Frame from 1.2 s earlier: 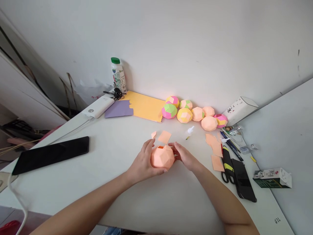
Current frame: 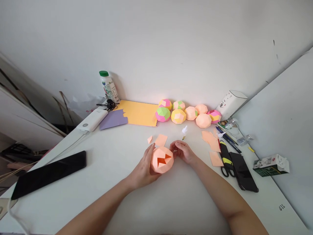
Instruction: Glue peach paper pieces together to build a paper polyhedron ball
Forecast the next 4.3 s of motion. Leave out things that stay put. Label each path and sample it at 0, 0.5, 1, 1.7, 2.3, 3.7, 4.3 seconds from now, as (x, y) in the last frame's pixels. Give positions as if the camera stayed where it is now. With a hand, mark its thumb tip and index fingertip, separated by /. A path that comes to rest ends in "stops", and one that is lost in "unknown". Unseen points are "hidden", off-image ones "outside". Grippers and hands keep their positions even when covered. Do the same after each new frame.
unfinished peach paper polyhedron ball: (162, 160) (161, 158) (166, 171) (166, 169) stops
small folded peach paper piece: (150, 139) (150, 139) (150, 139) (150, 139) (150, 139) (164, 138) (164, 139)
left hand: (160, 171)/(155, 144) (155, 167)/(154, 145) (154, 175)/(162, 153) (157, 169)/(162, 154) (156, 165)/(159, 154) (152, 156)/(155, 152) (152, 157)/(155, 153)
right hand: (175, 143)/(171, 147) (172, 149)/(171, 149) (170, 153)/(170, 153) (169, 154)/(170, 151) (169, 153)/(169, 151) (171, 146)/(167, 141) (170, 148)/(165, 146)

